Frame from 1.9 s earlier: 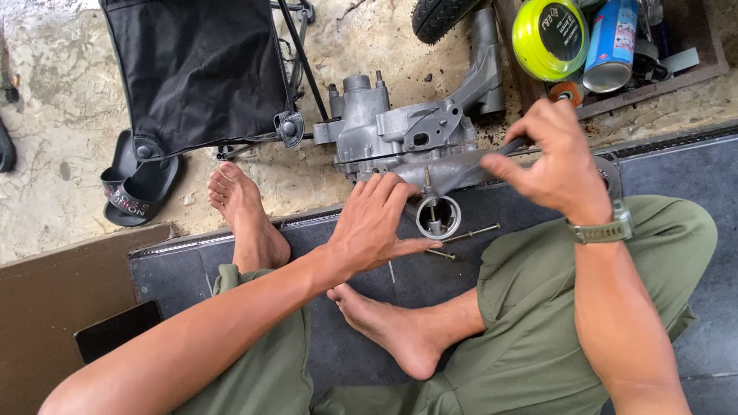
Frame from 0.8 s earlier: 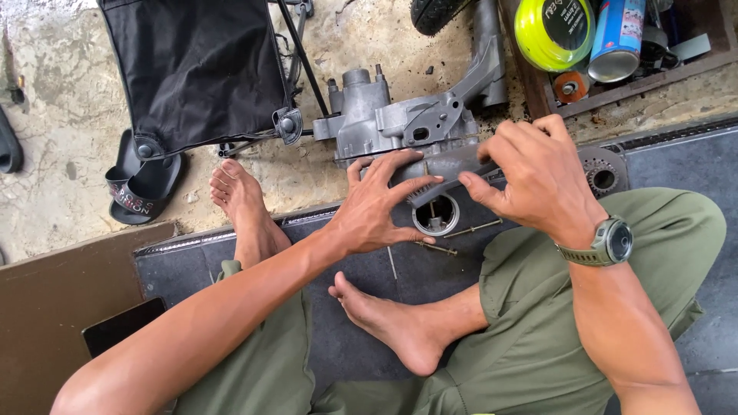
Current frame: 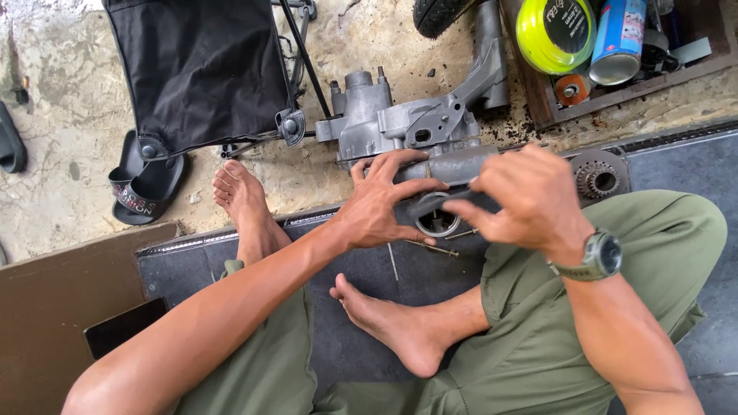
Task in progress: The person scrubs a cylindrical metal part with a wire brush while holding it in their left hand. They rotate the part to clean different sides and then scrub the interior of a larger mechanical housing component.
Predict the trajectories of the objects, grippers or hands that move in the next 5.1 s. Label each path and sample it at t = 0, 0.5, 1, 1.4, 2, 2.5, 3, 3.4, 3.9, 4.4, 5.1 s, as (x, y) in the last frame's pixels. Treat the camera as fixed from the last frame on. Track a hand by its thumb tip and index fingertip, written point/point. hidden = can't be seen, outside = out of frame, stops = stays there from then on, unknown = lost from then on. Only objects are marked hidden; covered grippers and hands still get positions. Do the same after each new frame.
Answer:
dark-handled wire brush: (461, 194) (466, 192) (462, 204) (468, 210) (470, 208) (464, 209) (472, 205) (463, 211) (487, 216) (486, 217) (494, 201)
left hand: (434, 244)/(444, 186) (433, 243)/(445, 187) (433, 242)/(445, 187) (431, 241)/(445, 186) (416, 229)/(446, 186) stops
right hand: (441, 209)/(479, 191) (445, 204)/(495, 193) (440, 211)/(485, 203) (444, 212)/(493, 207) (449, 211)/(484, 201) (444, 214)/(471, 204) (456, 207)/(486, 202) (443, 215)/(477, 206) (470, 219)/(510, 211) (466, 219)/(503, 212) (476, 204)/(514, 198)

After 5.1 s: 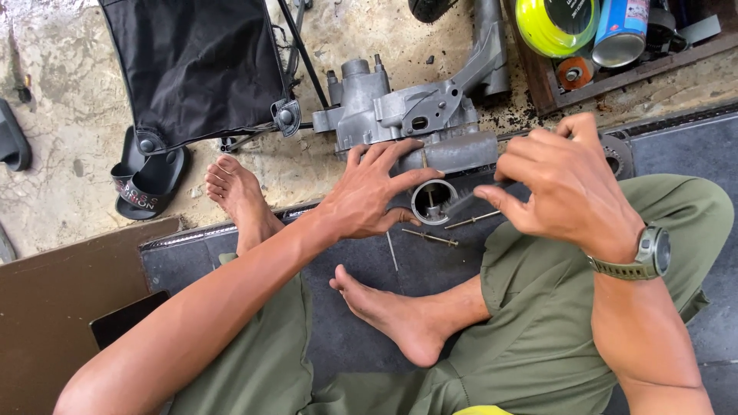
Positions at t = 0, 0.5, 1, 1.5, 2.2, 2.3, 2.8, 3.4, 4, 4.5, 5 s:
dark-handled wire brush: (491, 187) (492, 168) (496, 161) (493, 163) (497, 163) (498, 163) (498, 161) (497, 158) (488, 169) (474, 179) (474, 181)
left hand: (413, 216)/(439, 171) (413, 219)/(426, 147) (410, 220)/(421, 142) (423, 226)/(422, 144) (433, 228)/(417, 170) (430, 245)/(419, 168) (417, 226)/(406, 185) (409, 228)/(409, 181) (415, 230)/(408, 148) stops
right hand: (473, 190)/(512, 183) (473, 170)/(508, 166) (476, 164)/(509, 162) (474, 167)/(510, 162) (481, 168)/(510, 166) (481, 167)/(510, 163) (483, 168)/(512, 163) (483, 162)/(503, 160) (472, 166)/(503, 165) (461, 180)/(496, 174) (456, 191)/(488, 183)

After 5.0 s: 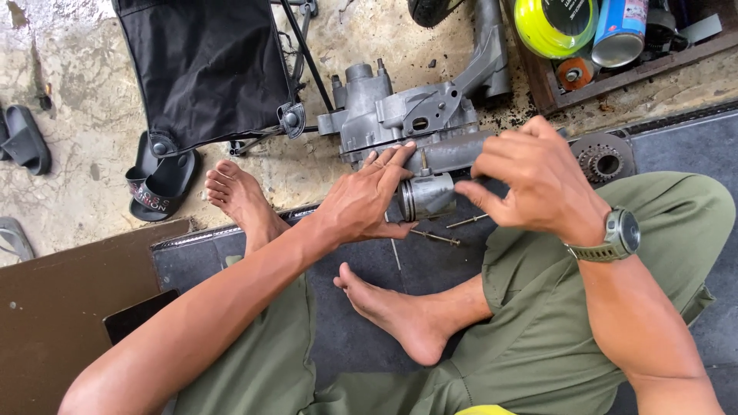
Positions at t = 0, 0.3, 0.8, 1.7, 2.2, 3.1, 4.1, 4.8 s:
dark-handled wire brush: (470, 176) (467, 177) (459, 155) (454, 146) (473, 135) (458, 159) (485, 149) (463, 161)
cylindrical metal piston: (428, 197) (428, 198) (417, 184) (428, 193) stops
left hand: (414, 228)/(409, 148) (415, 227)/(409, 142) (409, 215)/(399, 166) (415, 221)/(405, 177) (412, 228)/(405, 146) (410, 229)/(409, 156) (418, 220)/(401, 168) (417, 225)/(403, 148)
right hand: (453, 187)/(485, 179) (454, 180)/(480, 173) (442, 155)/(460, 147) (439, 153)/(449, 158) (463, 144)/(469, 140) (440, 155)/(453, 161) (466, 155)/(501, 148) (446, 164)/(479, 159)

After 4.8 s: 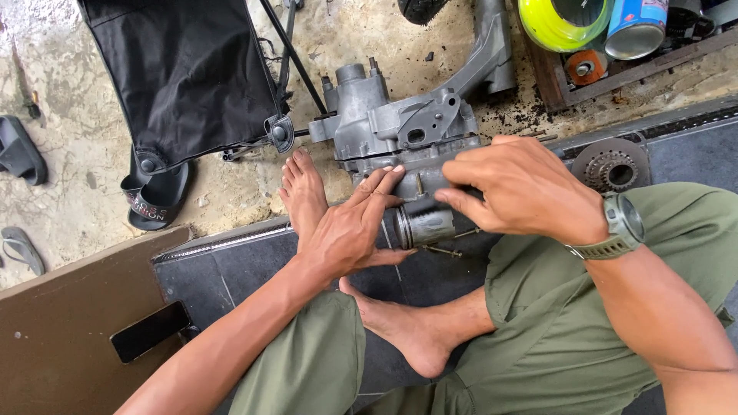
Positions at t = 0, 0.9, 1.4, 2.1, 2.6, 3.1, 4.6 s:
dark-handled wire brush: (457, 193) (457, 205) (456, 199) (460, 206) (464, 188) (464, 202) (478, 182)
left hand: (410, 253)/(392, 176) (408, 254)/(393, 180) (411, 252)/(393, 180) (408, 253)/(395, 182) (412, 251)/(393, 188) (412, 252)/(395, 186) (413, 249)/(392, 194)
right hand: (438, 197)/(474, 190) (437, 216)/(470, 207) (440, 204)/(473, 197) (442, 216)/(477, 210) (443, 192)/(478, 188) (445, 216)/(481, 207) (451, 194)/(477, 185)

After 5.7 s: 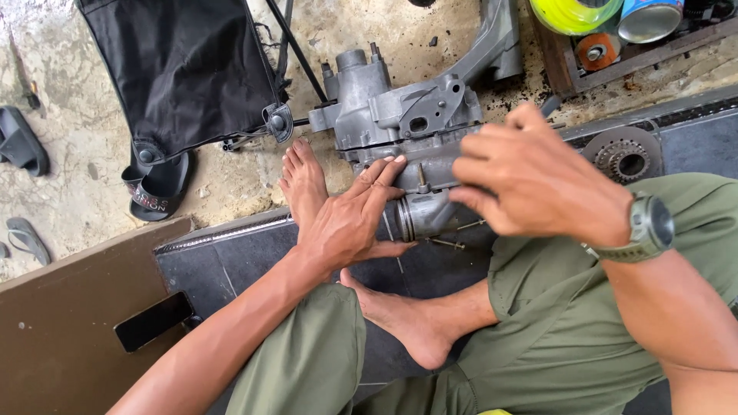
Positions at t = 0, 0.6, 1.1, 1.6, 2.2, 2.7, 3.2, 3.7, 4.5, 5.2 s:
dark-handled wire brush: (480, 173) (478, 178) (466, 190) (484, 177) (470, 188) (475, 184) (487, 166) (484, 171) (493, 168) (493, 165)
right hand: (449, 198)/(479, 188) (444, 204)/(476, 197) (433, 218)/(463, 212) (446, 194)/(483, 189) (431, 213)/(466, 208) (435, 203)/(467, 201) (449, 179)/(487, 176) (442, 194)/(472, 186) (447, 190)/(485, 185) (455, 187)/(490, 181)

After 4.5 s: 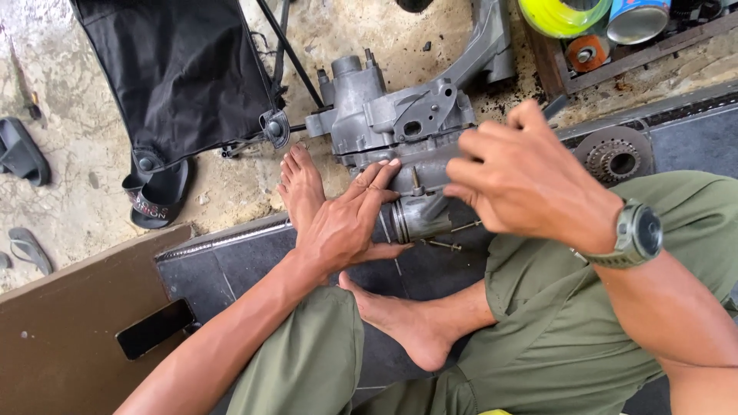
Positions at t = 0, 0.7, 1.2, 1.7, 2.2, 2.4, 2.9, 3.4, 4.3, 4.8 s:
dark-handled wire brush: (484, 168) (485, 166) (477, 175) (467, 187) (468, 146) (452, 150) (465, 145) (498, 111) (469, 146) (467, 149)
left hand: (407, 244)/(387, 189) (407, 248)/(387, 183) (405, 249)/(388, 169) (403, 251)/(388, 168) (399, 250)/(390, 196) stops
right hand: (440, 191)/(478, 185) (448, 188)/(482, 181) (440, 197)/(471, 190) (430, 211)/(463, 205) (438, 152)/(467, 147) (428, 162)/(452, 156) (437, 152)/(455, 148) (469, 124)/(486, 110) (442, 152)/(457, 142) (438, 156)/(448, 147)

